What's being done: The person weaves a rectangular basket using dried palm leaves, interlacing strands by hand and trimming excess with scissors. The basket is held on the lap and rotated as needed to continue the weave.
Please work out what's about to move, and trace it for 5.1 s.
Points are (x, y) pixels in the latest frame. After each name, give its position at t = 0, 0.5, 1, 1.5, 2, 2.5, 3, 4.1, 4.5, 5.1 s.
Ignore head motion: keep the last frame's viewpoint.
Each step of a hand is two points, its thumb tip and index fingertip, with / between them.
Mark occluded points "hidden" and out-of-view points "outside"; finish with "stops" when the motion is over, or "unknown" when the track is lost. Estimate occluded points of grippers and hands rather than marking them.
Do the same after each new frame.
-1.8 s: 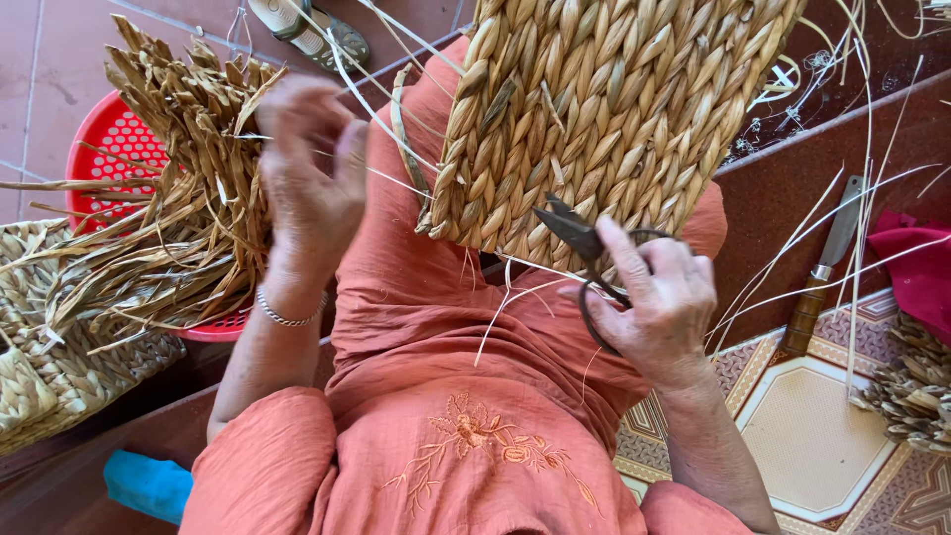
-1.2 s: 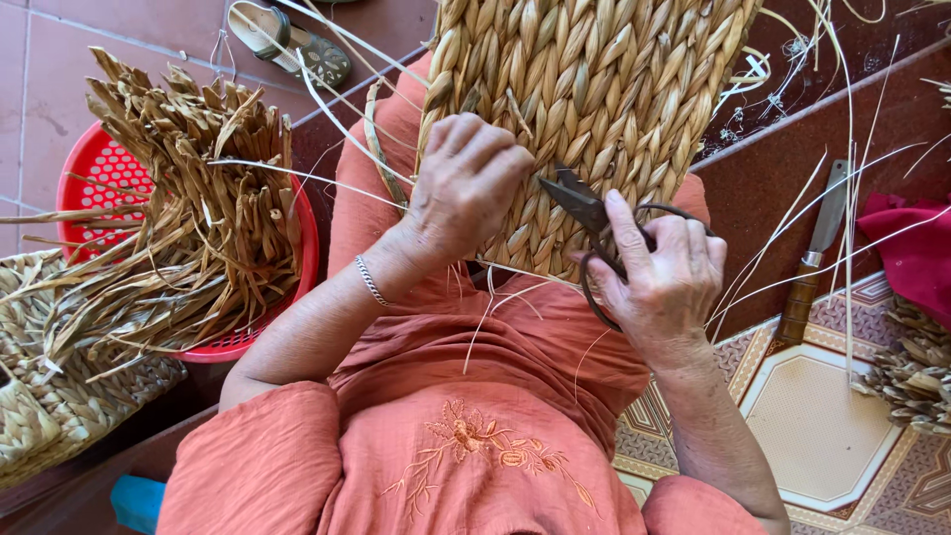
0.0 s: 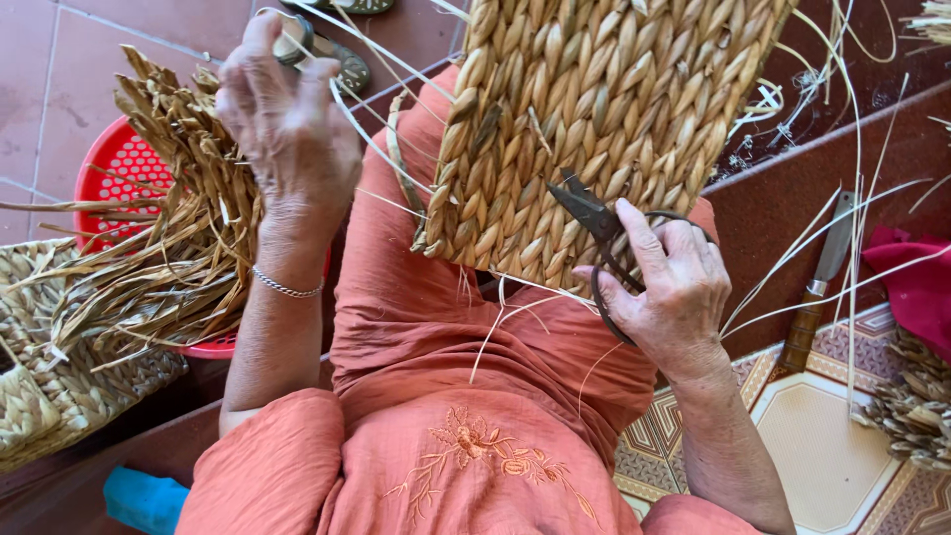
woven rectangular basket: (602, 126) (619, 112) (623, 110) (623, 102) (623, 101) (628, 102) (624, 104) (615, 113) stops
black metal scissors: (606, 232) (556, 214) (537, 210) (558, 197) (550, 186) (548, 186) (593, 188) (580, 142) (569, 141) (565, 146)
left hand: (326, 101)/(332, 68) (497, 117)/(491, 113) (511, 139)/(492, 130) (507, 96)/(490, 68) (507, 109)/(497, 107) (509, 99)/(502, 100) (455, 49)/(454, 51) (495, 104)/(496, 91) stops
right hand: (580, 274)/(619, 205) (549, 259)/(564, 186) (525, 247)/(544, 178) (537, 247)/(573, 172) (533, 228)/(558, 155) (523, 234)/(561, 158) (553, 227)/(599, 153) (574, 197)/(585, 112) (554, 179)/(576, 103) (537, 183)/(572, 105)

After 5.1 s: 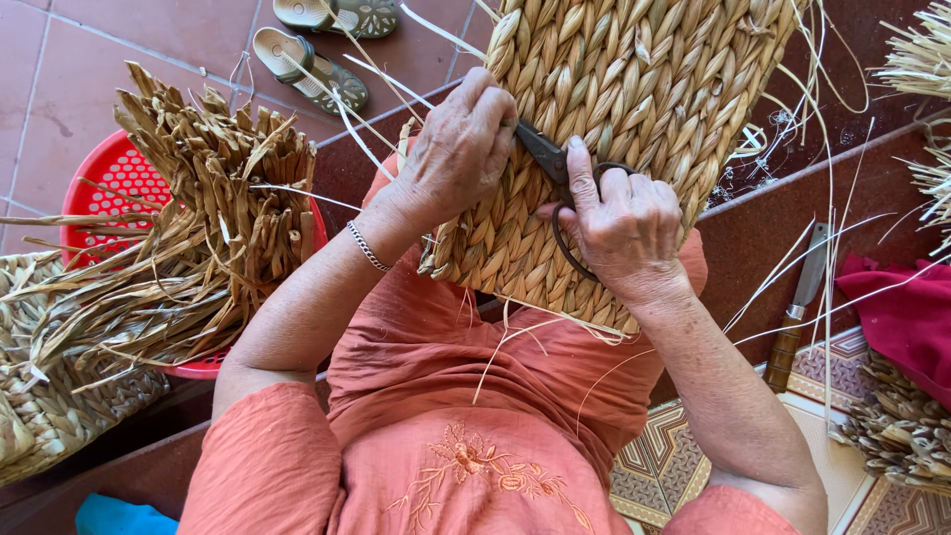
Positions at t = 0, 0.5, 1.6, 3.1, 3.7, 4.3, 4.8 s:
woven rectangular basket: (612, 146) (613, 142) (606, 146) (600, 139) (585, 138) (580, 140) (569, 133)
black metal scissors: (565, 174) (604, 156) (653, 182) (600, 189) (679, 128) (645, 103) (755, 135)
left hand: (501, 127)/(501, 119) (525, 81)/(526, 58) (527, 146)/(545, 148) (517, 63)/(521, 43) (626, 26)/(629, 25) outside/(639, 6) (685, 13)/(683, 21)
right hand: (537, 208)/(573, 137) (565, 205)/(616, 127) (607, 221)/(671, 151) (573, 219)/(619, 153) (636, 165)/(706, 101) (619, 130)/(670, 59) (696, 173)/(781, 112)

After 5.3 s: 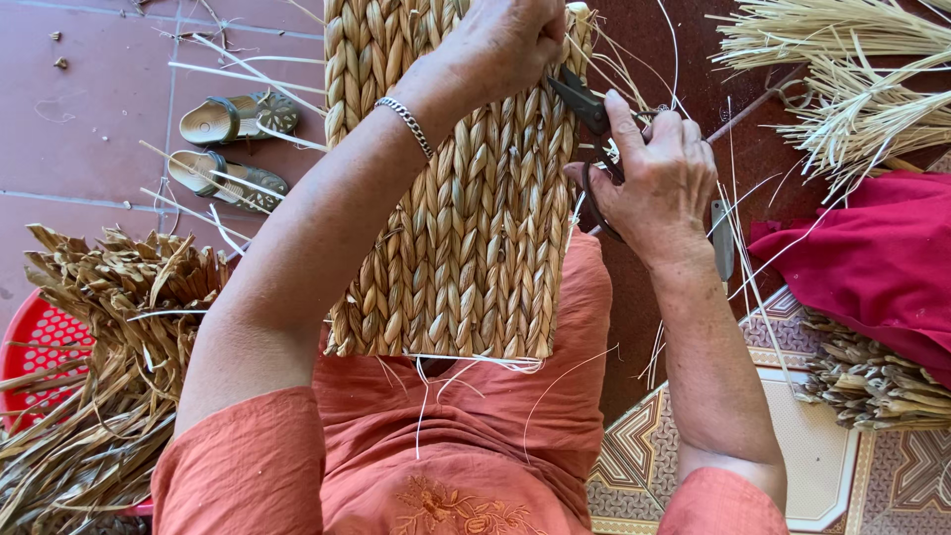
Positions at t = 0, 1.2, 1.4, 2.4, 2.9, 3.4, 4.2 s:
black metal scissors: (600, 122) (574, 120) (592, 124) (629, 109) (600, 97) (709, 113) (679, 130)
left hand: (546, 37)/(547, 45) (554, 21)/(548, 46) (529, 15)/(526, 32) (524, 76)/(549, 49) (521, 88)/(553, 50) (524, 61)/(557, 40) outside
right hand: (569, 172)/(614, 96) (552, 148)/(591, 87) (566, 158)/(604, 97) (603, 131)/(636, 79) (573, 122)/(617, 62) (710, 117)/(691, 98) (693, 161)/(668, 104)

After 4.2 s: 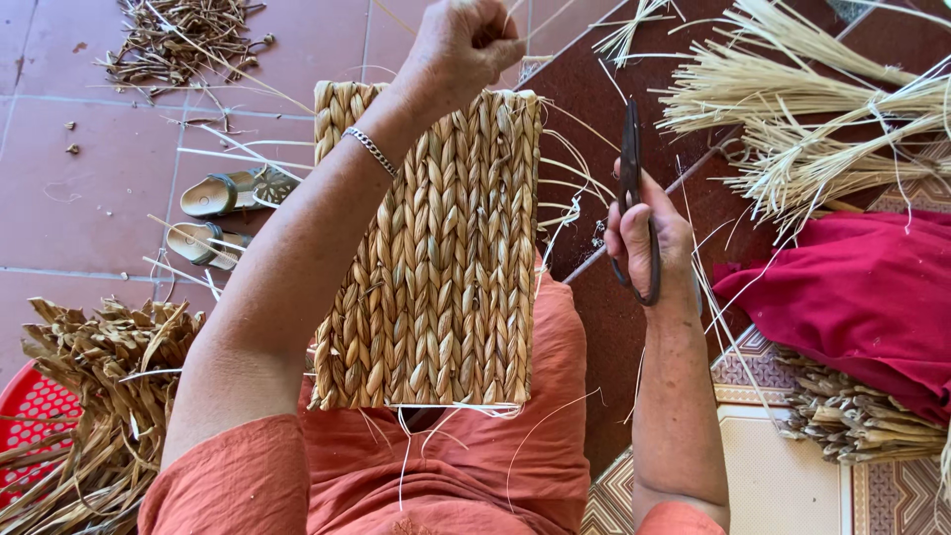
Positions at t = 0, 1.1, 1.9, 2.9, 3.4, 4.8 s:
woven rectangular basket: (426, 245) (426, 245) (458, 246) (455, 246) (456, 247) (474, 233)
black metal scissors: (630, 186) (654, 168) (499, 180) (483, 153) (465, 147) (579, 262)
left hand: (520, 45)/(511, 54) outside/(455, 23) (414, 103)/(416, 99) (362, 51)/(370, 62) (407, 85)/(401, 79) (267, 210)/(264, 216)
right hand: (643, 212)/(620, 164) (680, 192)/(624, 141) (480, 217)/(506, 151) (453, 187)/(488, 124) (442, 191)/(473, 116) (551, 285)/(575, 230)

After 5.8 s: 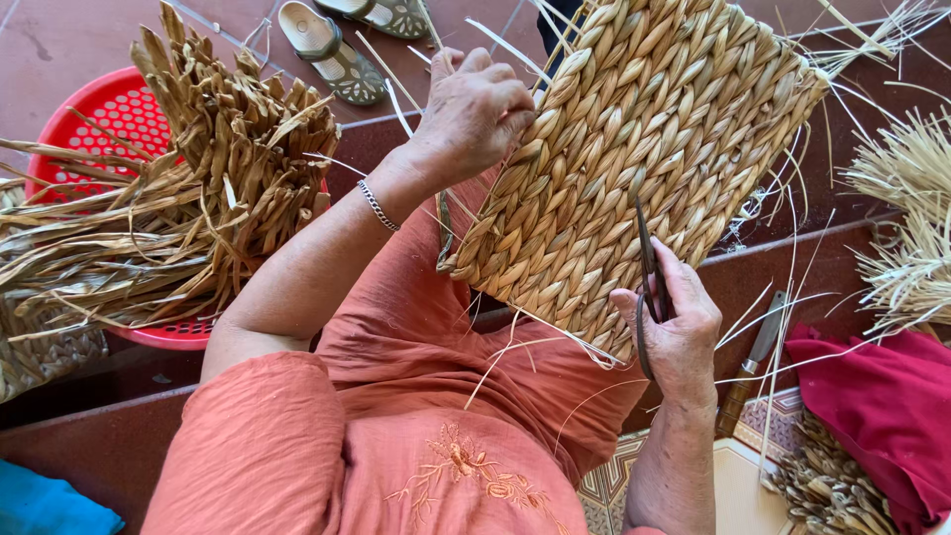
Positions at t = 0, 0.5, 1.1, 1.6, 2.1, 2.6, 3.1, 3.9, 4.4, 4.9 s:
woven rectangular basket: (636, 171) (637, 173) (641, 167) (630, 178) (625, 195) (648, 169) stops
black metal scissors: (649, 270) (658, 274) (598, 145) (586, 143) (611, 161) (572, 280) (559, 269) (551, 266) (561, 267) (571, 261)
left hand: (529, 115)/(521, 114) (521, 101)/(524, 111) (527, 101)/(521, 111) (520, 95)/(515, 106) (462, 70)/(471, 98) (475, 230)/(454, 205) (494, 221)/(496, 214) (485, 232)/(505, 208) (496, 224)/(502, 223) (495, 228)/(497, 224)
right hand: (608, 292)/(657, 241) (609, 293)/(663, 240) (578, 186)/(607, 109) (569, 176)/(607, 105) (581, 207)/(630, 135) (557, 315)/(577, 249) (544, 309)/(556, 245) (538, 297)/(553, 235) (545, 306)/(561, 234) (549, 295)/(573, 234)

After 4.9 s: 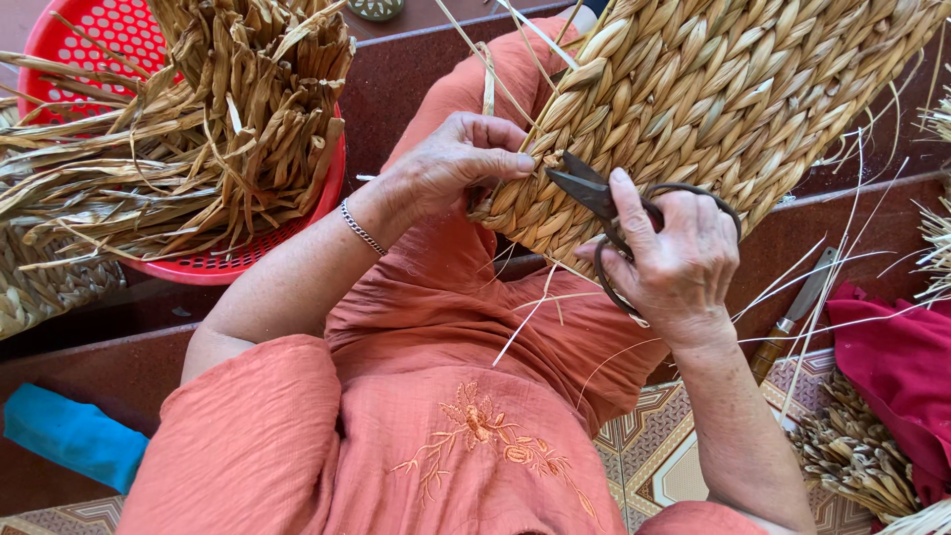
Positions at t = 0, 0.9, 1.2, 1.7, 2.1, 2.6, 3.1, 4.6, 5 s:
woven rectangular basket: (701, 107) (674, 152) (633, 163) (622, 159) (609, 142) (646, 139) (633, 137) (671, 101) (613, 87)
black metal scissors: (609, 208) (780, 244) (684, 309) (681, 319) (666, 305) (677, 228) (692, 217) (768, 171) (782, 170)
left hand: (526, 167)/(529, 163) (513, 152)/(522, 158) (507, 148)/(505, 141) (531, 247)/(570, 230) (532, 268)/(574, 241) (506, 130)/(513, 116) (499, 125)/(470, 100) (624, 113)/(636, 101) (756, 43)/(768, 24)
right hand: (580, 244)/(615, 177) (734, 256)/(787, 221) (639, 315)/(705, 273) (635, 323)/(696, 281) (633, 303)/(680, 270) (665, 258)/(688, 210) (682, 247)/(701, 204) (728, 189)/(800, 141) (740, 180)/(805, 142)

